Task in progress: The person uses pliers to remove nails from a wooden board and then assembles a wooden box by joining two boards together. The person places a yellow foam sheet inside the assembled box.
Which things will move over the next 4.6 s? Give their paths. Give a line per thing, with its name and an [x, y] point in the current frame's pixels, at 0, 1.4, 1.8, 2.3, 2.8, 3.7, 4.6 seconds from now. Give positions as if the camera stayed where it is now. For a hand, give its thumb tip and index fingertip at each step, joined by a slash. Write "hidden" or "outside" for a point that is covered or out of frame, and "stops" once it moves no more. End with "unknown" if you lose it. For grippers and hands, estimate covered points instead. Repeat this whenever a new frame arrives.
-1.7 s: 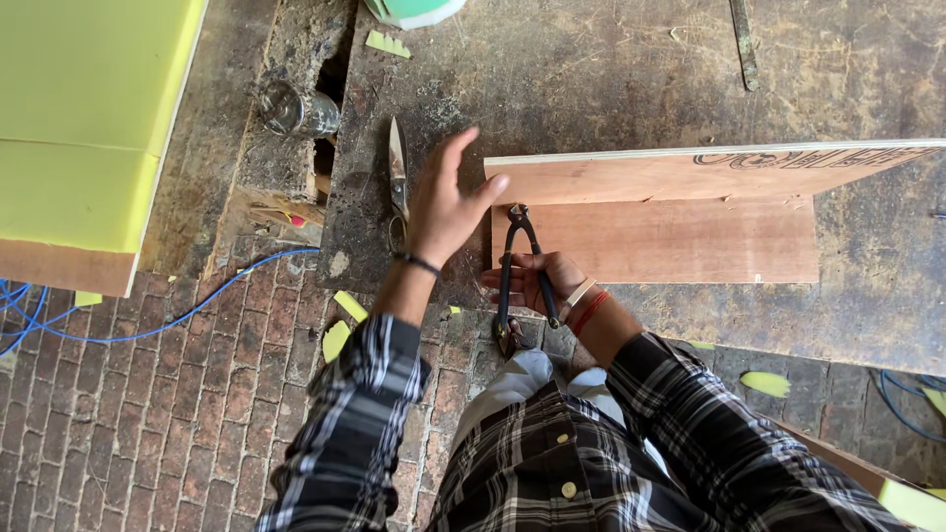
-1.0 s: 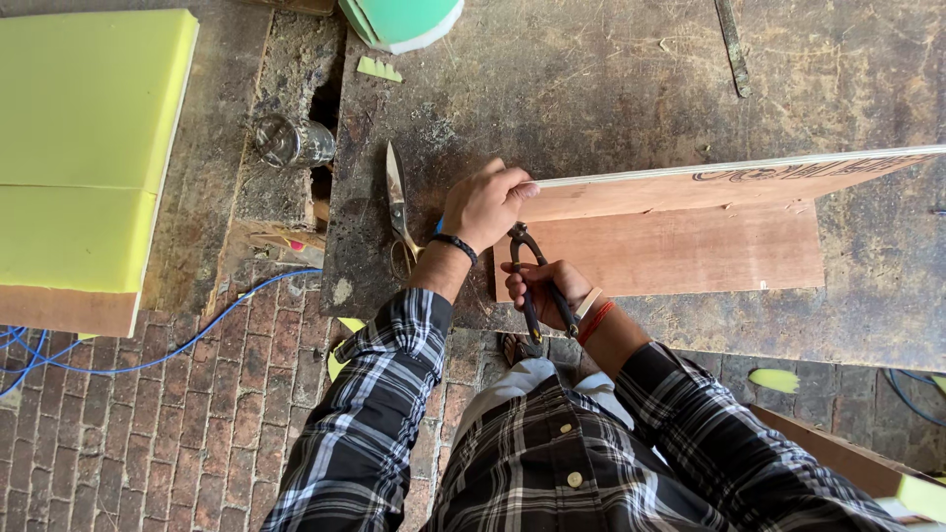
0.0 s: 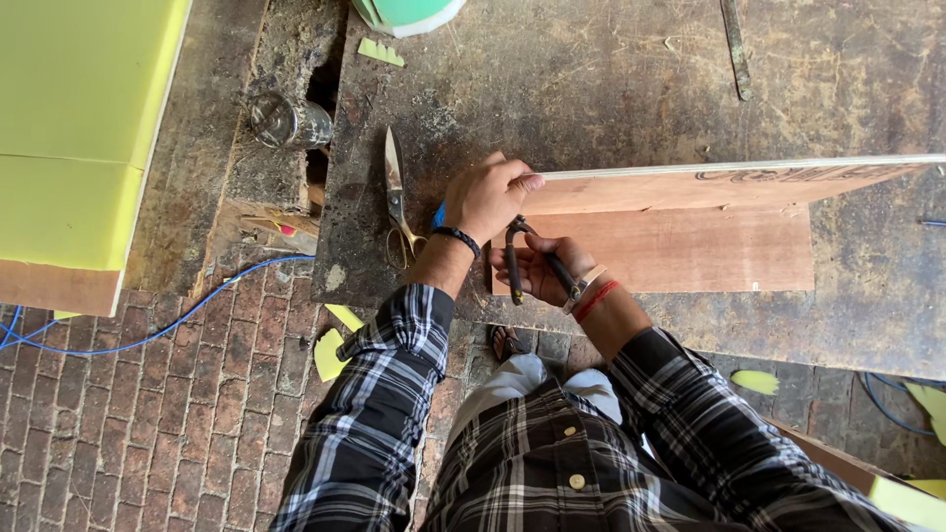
black pincer pliers with blue handles: [529, 257] [526, 277] [529, 269] [534, 261] [532, 261] [546, 258] [522, 270]
left hand: [542, 183]/[530, 182] [543, 187]/[531, 186] [548, 193]/[536, 193] [500, 245]/[516, 265] [508, 250]/[517, 263] [540, 249]/[547, 258] [521, 258]/[532, 272]
right hand: [532, 232]/[506, 247] [524, 278]/[505, 283] [530, 258]/[500, 277] [539, 243]/[509, 263] [538, 244]/[526, 248] [540, 240]/[528, 240] [519, 294]/[524, 303]

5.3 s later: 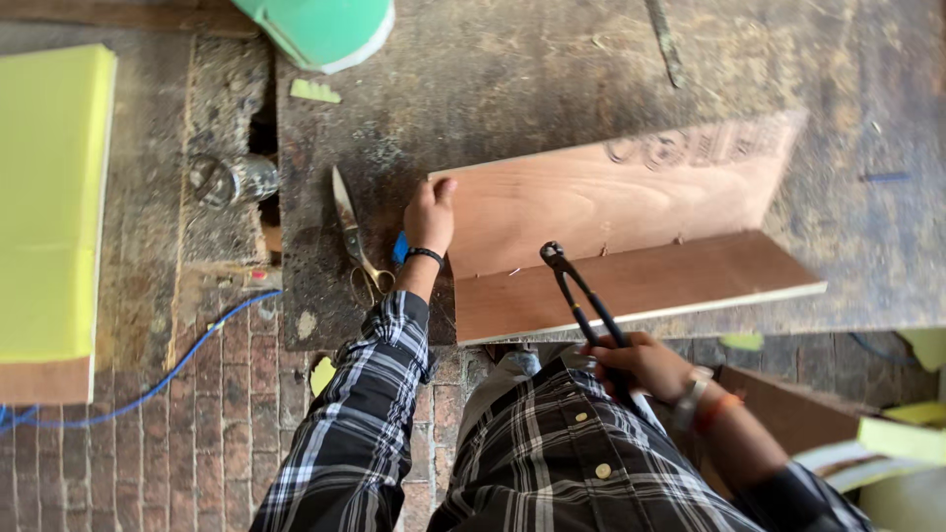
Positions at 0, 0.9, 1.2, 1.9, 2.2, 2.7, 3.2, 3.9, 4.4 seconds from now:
black pincer pliers with blue handles: [587, 307] [663, 387] [667, 382] [670, 358] [657, 355] [679, 359] [679, 358] [669, 378] [659, 401]
L-shaped joined plywood boards: [618, 236] [641, 195] [641, 187] [652, 177] [650, 180] [655, 175] stops
left hand: [452, 178]/[444, 181] [572, 355]/[572, 359] [613, 299]/[636, 234] [586, 320]/[638, 241] [584, 319]/[636, 241] [586, 317]/[636, 239] [581, 315]/[631, 237] [607, 289]/[630, 231] [616, 304]/[627, 295]
right hand: [602, 354]/[587, 357] [632, 454]/[661, 419] [615, 429]/[663, 415] [611, 392]/[645, 394] [607, 398]/[641, 395] [632, 398]/[655, 400] [639, 395]/[666, 390] [609, 416]/[633, 411] [605, 444]/[604, 431]

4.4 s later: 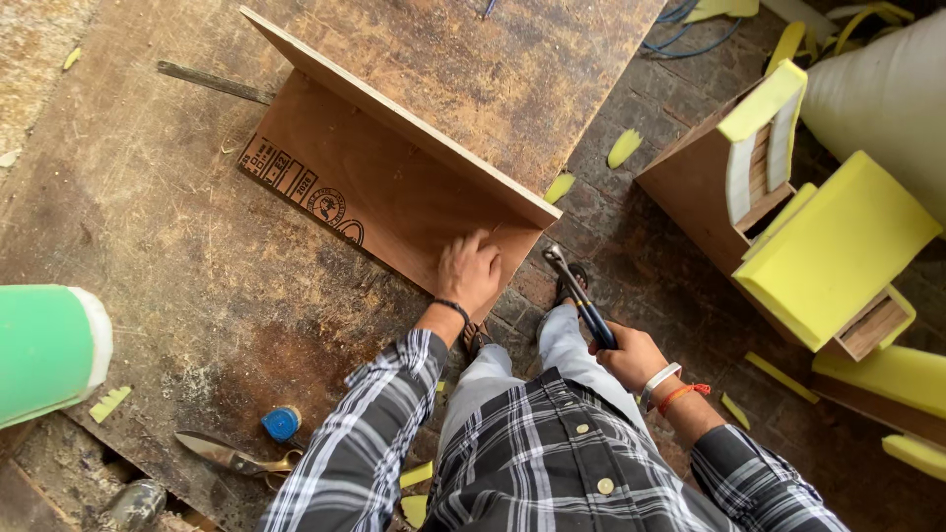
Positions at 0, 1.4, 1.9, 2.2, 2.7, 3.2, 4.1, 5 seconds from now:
black pincer pliers with blue handles: [579, 299] [489, 287] [300, 366] [247, 369] [238, 383] stops
L-shaped joined plywood boards: [396, 166] [418, 179] [417, 175] [429, 177] [331, 212] [327, 248] [354, 199] [327, 221]
small blue pen: [489, 7] [489, 7] [489, 7] [489, 7] [489, 7] [504, 48] [209, 247] [209, 247]
left hand: [496, 260]/[498, 244] [452, 333]/[451, 327] [333, 330]/[328, 341] [281, 340]/[265, 358] [390, 235]/[358, 227] [397, 275]/[365, 275] [419, 222]/[393, 216] [382, 280]/[366, 297]
right hand: [603, 357]/[595, 346] [533, 317]/[536, 307] [485, 204]/[479, 172] [533, 194]/[541, 187] [502, 141]/[494, 126] [516, 53]/[505, 51] [398, 122]/[385, 105] outside

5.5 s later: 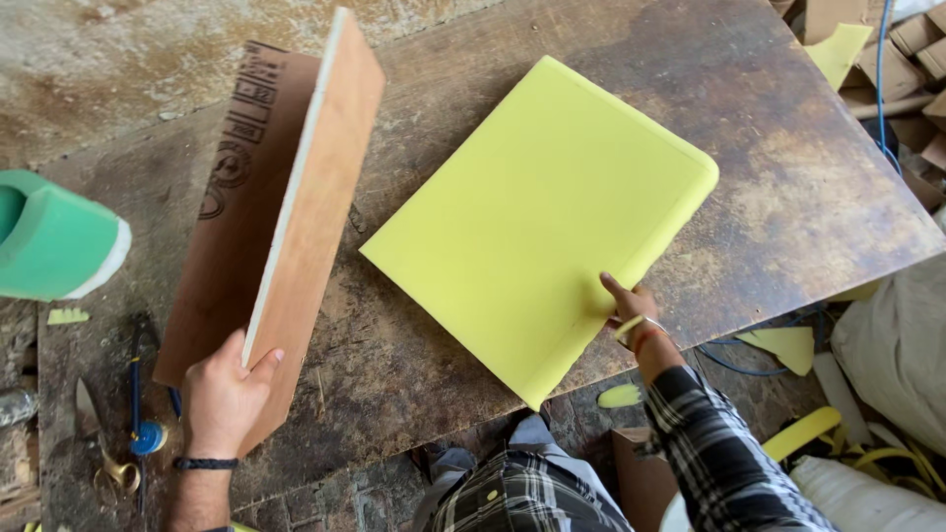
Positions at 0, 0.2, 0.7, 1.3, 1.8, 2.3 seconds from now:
L-shaped joined plywood boards: [273, 229] [304, 237] [408, 248] [429, 278] [443, 245] [432, 233]
yellow foam-covered pad: [540, 222] [520, 233] [427, 303] stops
left hand: [281, 350]/[253, 350] [288, 348]/[267, 327] [352, 333]/[376, 308] [388, 365]/[386, 341] [437, 369]/[415, 361] [311, 226]/[310, 204]
right hand: [605, 275]/[608, 288] [539, 304]/[541, 307] [647, 316]/[635, 313] [585, 271]/[605, 238] [414, 184]/[446, 173] [452, 321]/[453, 314]

